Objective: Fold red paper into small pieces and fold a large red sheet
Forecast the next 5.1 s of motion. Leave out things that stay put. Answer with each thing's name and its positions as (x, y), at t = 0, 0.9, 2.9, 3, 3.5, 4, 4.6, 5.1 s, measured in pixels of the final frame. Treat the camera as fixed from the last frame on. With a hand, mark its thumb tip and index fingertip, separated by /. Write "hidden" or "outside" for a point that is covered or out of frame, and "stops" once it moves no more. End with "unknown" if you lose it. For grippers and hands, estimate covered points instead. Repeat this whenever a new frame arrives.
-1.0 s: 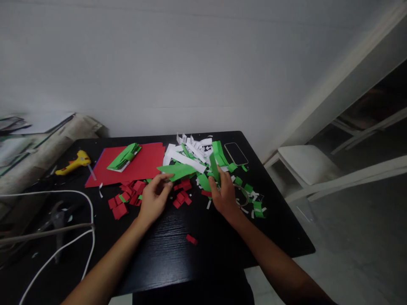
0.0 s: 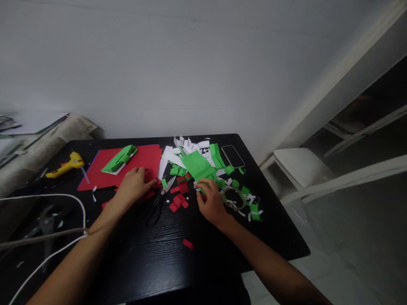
large red paper sheet: (132, 166) (117, 154) (204, 187) (207, 184) (203, 189) (188, 193) (186, 210) (184, 218)
left hand: (154, 178)/(148, 170) (107, 156)/(105, 161) (170, 185)/(166, 181) (170, 185)/(167, 184) (172, 188)/(171, 182) (171, 187)/(172, 184) (180, 194)/(179, 184) (179, 193)/(183, 200)

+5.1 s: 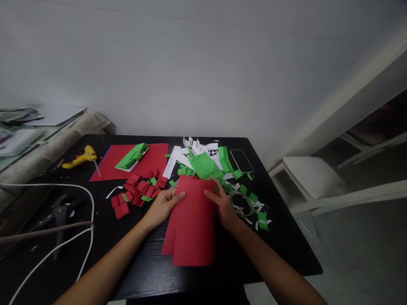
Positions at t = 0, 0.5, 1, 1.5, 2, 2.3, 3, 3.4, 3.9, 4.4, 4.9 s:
large red paper sheet: (193, 220) (190, 230) (179, 241) (175, 250) (174, 254) (173, 254) (174, 255) (180, 257) (167, 244) (154, 283) (161, 276)
left hand: (187, 194)/(190, 201) (187, 193)/(183, 192) (188, 196)/(181, 198) (191, 203)/(185, 205) (191, 203)/(185, 206) (190, 202)/(185, 207) (191, 204)/(186, 207) (190, 203)/(187, 208) (192, 202)/(198, 194) (175, 204)/(182, 194) (156, 232)/(155, 215)
right hand: (205, 190)/(209, 175) (204, 191)/(206, 188) (199, 203)/(196, 192) (195, 207)/(191, 198) (195, 206)/(193, 198) (196, 205)/(193, 198) (195, 206)/(192, 197) (195, 205)/(194, 200) (200, 206)/(198, 205) (209, 213)/(207, 210) (205, 221)/(194, 218)

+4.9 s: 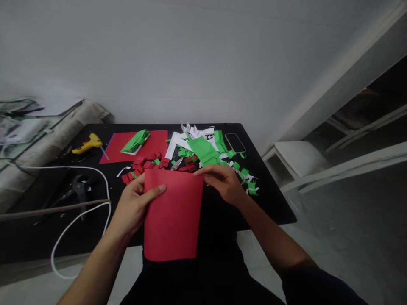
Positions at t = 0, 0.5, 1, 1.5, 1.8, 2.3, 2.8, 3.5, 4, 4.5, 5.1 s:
large red paper sheet: (173, 213) (175, 214) (177, 216) (178, 217) (179, 218) (179, 216) (179, 215) (185, 221) (189, 217) (192, 210) (198, 231)
left hand: (167, 186)/(164, 179) (162, 191)/(156, 181) (159, 188)/(155, 184) (160, 187)/(156, 184) (163, 185)/(158, 184) (161, 185)/(157, 183) (161, 186)/(157, 184) (149, 177)/(152, 183) (156, 178)/(157, 184) (159, 180)/(159, 183) (195, 184)/(193, 190)
right hand: (203, 178)/(195, 175) (198, 180)/(200, 177) (199, 181)/(201, 179) (199, 181)/(200, 179) (199, 181)/(199, 177) (199, 181)/(199, 177) (199, 179)/(200, 176) (203, 177)/(205, 175) (207, 176)/(207, 175) (211, 172)/(212, 172) (193, 176)/(193, 176)

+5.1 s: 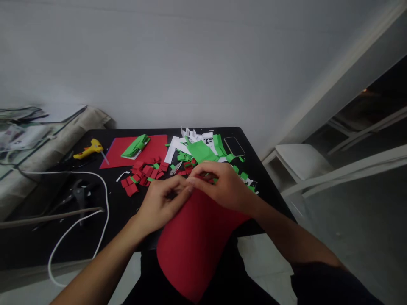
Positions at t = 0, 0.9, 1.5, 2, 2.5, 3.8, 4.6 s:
large red paper sheet: (194, 237) (186, 201) (192, 202) (188, 215) (185, 208) (179, 200) (179, 200)
left hand: (192, 189)/(190, 195) (172, 179)/(169, 183) (168, 185)/(164, 182) (187, 189)/(184, 188) (178, 180)/(176, 179) (170, 177)/(168, 171) (171, 178)/(170, 176)
right hand: (189, 181)/(189, 181) (218, 191)/(220, 192) (207, 180)/(208, 175) (191, 183)/(182, 182) (189, 177)/(184, 173) (185, 174)/(178, 174) (188, 184)/(182, 171)

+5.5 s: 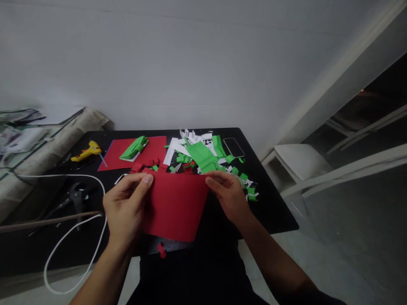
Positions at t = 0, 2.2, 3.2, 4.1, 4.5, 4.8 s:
large red paper sheet: (174, 204) hidden (181, 231) (188, 228) (194, 228) (192, 228)
right hand: (204, 180)/(204, 175) (151, 294)/(143, 269) (196, 185)/(191, 180) (194, 223)/(185, 208) (208, 219)/(202, 204) (208, 219)/(203, 205)

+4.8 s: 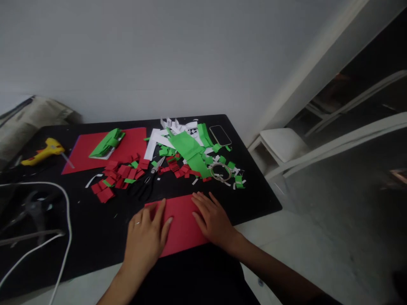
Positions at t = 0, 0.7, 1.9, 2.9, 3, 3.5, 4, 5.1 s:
left hand: (170, 217)/(165, 200) (154, 219)/(149, 203) (169, 214)/(171, 203) (171, 213)/(173, 204) (171, 213)/(172, 204) (167, 214)/(168, 204) (166, 213)/(168, 204) (161, 200)/(157, 207)
right hand: (197, 213)/(191, 199) (157, 219)/(153, 206) (182, 202)/(180, 204) (210, 191)/(211, 200) (210, 191)/(211, 199) (191, 196)/(194, 201) (209, 189)/(210, 196) (192, 199)/(192, 202)

